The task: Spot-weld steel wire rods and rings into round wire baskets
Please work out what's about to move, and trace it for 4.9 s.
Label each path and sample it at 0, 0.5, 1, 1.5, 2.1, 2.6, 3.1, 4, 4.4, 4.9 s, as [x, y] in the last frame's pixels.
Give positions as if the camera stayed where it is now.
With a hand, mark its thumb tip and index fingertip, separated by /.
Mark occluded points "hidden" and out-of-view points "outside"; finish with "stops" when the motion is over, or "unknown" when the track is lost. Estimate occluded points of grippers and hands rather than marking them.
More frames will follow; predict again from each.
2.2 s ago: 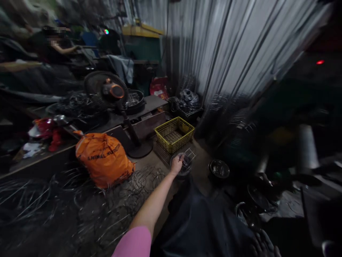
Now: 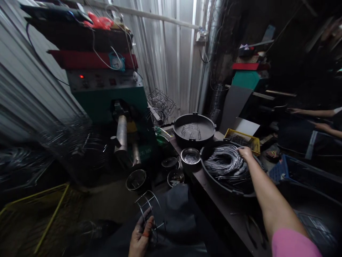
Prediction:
round wire basket frame: [151, 216] [136, 217] [121, 214] [128, 220] [115, 210] [117, 205] [125, 190] [129, 179] stops
long curved steel wire loop: hidden [216, 142] [149, 187] [141, 206] [147, 184] [141, 183] [141, 175] [140, 169] [140, 167] [139, 166]
left hand: [153, 219]/[152, 209] [127, 206]/[135, 201] [116, 204]/[123, 195] [130, 216]/[127, 205] [136, 213]/[132, 196] [134, 204]/[128, 189] [131, 191]/[127, 179] [131, 182]/[127, 172] [131, 180]/[127, 170] [129, 179]/[126, 169]
right hand: [237, 148]/[237, 149] [220, 142]/[218, 142] [160, 183]/[160, 182] [144, 205]/[145, 205] [157, 173]/[157, 172] [152, 173]/[152, 171] [148, 167]/[146, 168] [145, 161]/[144, 162] [145, 159]/[144, 160] [143, 158]/[142, 159]

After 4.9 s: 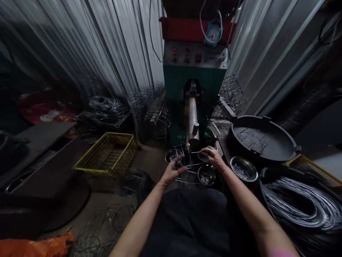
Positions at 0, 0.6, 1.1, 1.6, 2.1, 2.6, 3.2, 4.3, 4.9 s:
long curved steel wire loop: [197, 158] [198, 158] [200, 157] [200, 156] [202, 157] [197, 155] [198, 154] stops
left hand: [187, 168]/[184, 155] [186, 168]/[184, 154] [186, 168]/[183, 154] [187, 168]/[184, 156] [188, 168]/[184, 155] [184, 163]/[181, 153] [186, 161]/[183, 152] [186, 158]/[184, 149] [186, 156]/[185, 149]
right hand: [202, 152]/[199, 153] [216, 157]/[212, 157] [216, 157]/[212, 156] [216, 158]/[211, 157] [208, 162]/[207, 155] [204, 160]/[200, 159] [204, 157]/[201, 156] stops

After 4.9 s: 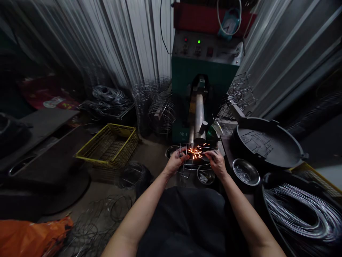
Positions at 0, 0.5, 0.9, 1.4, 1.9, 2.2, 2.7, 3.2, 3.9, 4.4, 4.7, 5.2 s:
round wire basket frame: [187, 162] [186, 171] [173, 204] [184, 222] [183, 208] [182, 203] [187, 178] [189, 160] [190, 157] [190, 157] [190, 160] [188, 158]
long curved steel wire loop: [201, 151] [201, 161] [198, 179] [207, 174] [204, 190] [203, 187] [206, 165] [204, 149] [203, 147] [204, 147] [204, 149] [201, 148]
left hand: [190, 155]/[188, 148] [186, 169]/[185, 156] [159, 189]/[166, 178] [158, 193]/[174, 194] [186, 219]/[182, 198] [185, 209]/[181, 198] [190, 179]/[185, 177] [192, 161]/[188, 161] [193, 157]/[188, 158] [193, 158]/[189, 157] [192, 158]/[187, 158] [189, 155]/[185, 155]
right hand: [207, 155]/[204, 154] [208, 168]/[203, 166] [235, 221]/[224, 196] [229, 206]/[223, 199] [206, 187]/[205, 184] [203, 185]/[204, 184] [203, 163]/[204, 164] [201, 147]/[202, 148] [201, 145]/[202, 147] [209, 146]/[208, 144] [204, 147]/[203, 143] [200, 144]/[199, 142]

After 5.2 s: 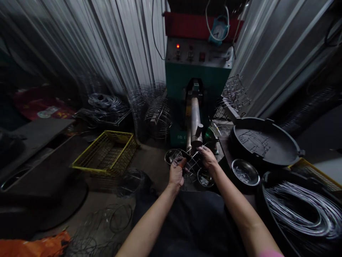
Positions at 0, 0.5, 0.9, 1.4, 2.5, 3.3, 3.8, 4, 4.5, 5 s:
round wire basket frame: [186, 162] [186, 162] [186, 165] [177, 196] [181, 232] [180, 243] [183, 241] [183, 233] [189, 216] [193, 215]
long curved steel wire loop: [199, 151] [198, 152] [199, 154] [201, 175] [183, 189] [186, 178] [187, 170] [189, 167] [191, 159] [193, 158]
left hand: [187, 159]/[183, 159] [187, 157]/[183, 157] [186, 160]/[182, 160] [160, 199]/[162, 195] [173, 193]/[174, 184] [173, 178]/[178, 174] [181, 172]/[184, 166] unknown
right hand: [197, 147]/[197, 145] [197, 145]/[197, 145] [198, 148]/[198, 145] [213, 184]/[214, 173] [197, 200]/[193, 186] [198, 180]/[192, 176] [198, 173]/[193, 168] [198, 170]/[192, 164] [199, 159]/[194, 157] [199, 159]/[194, 157]

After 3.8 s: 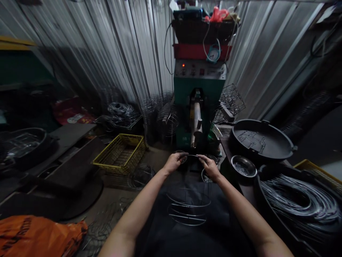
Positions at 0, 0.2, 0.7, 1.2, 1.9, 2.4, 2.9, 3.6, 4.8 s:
round wire basket frame: [188, 207] [189, 204] [193, 193] [196, 193] [195, 192] [191, 202] [192, 194] [201, 192] [187, 194]
long curved steel wire loop: [191, 157] [192, 155] [194, 150] [195, 149] [195, 150] [195, 154] [194, 170] [197, 150] [196, 160]
right hand: [200, 159]/[195, 156] [200, 158]/[195, 154] [201, 150]/[197, 149] [201, 150]/[197, 149] [200, 149]/[198, 150] [204, 155]/[202, 157] [205, 168]/[202, 167] [203, 149]/[203, 151] [212, 162]/[208, 160]

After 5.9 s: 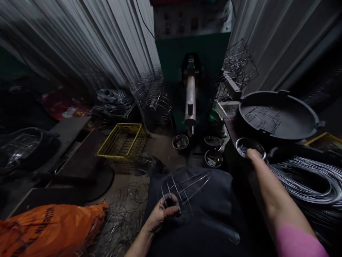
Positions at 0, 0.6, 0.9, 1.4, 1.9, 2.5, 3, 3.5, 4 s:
round wire basket frame: [177, 196] [184, 188] [178, 194] [179, 191] [178, 182] [179, 177] [178, 165] [175, 155] [176, 154]
long curved steel wire loop: [197, 183] [196, 164] [192, 168] [192, 168] [192, 161] [193, 158] [192, 149] [189, 142] [190, 140]
short steel rod: hidden [204, 165] [196, 169] [195, 168] [196, 162] [196, 157] [195, 148] [193, 139] [194, 137]
left hand: [177, 208]/[175, 200] [188, 192]/[183, 187] [182, 199]/[178, 193] [179, 196]/[176, 190] [182, 189]/[179, 186] [181, 181]/[178, 177] [182, 170]/[179, 166] [181, 159]/[179, 156] [183, 156]/[180, 154]
right hand: [247, 154]/[246, 154] [207, 168]/[205, 168] [199, 171]/[200, 174] [198, 169]/[197, 173] [199, 163]/[198, 168] [199, 159]/[198, 161] [197, 148]/[197, 152] [195, 139]/[196, 142] [197, 138]/[195, 140]

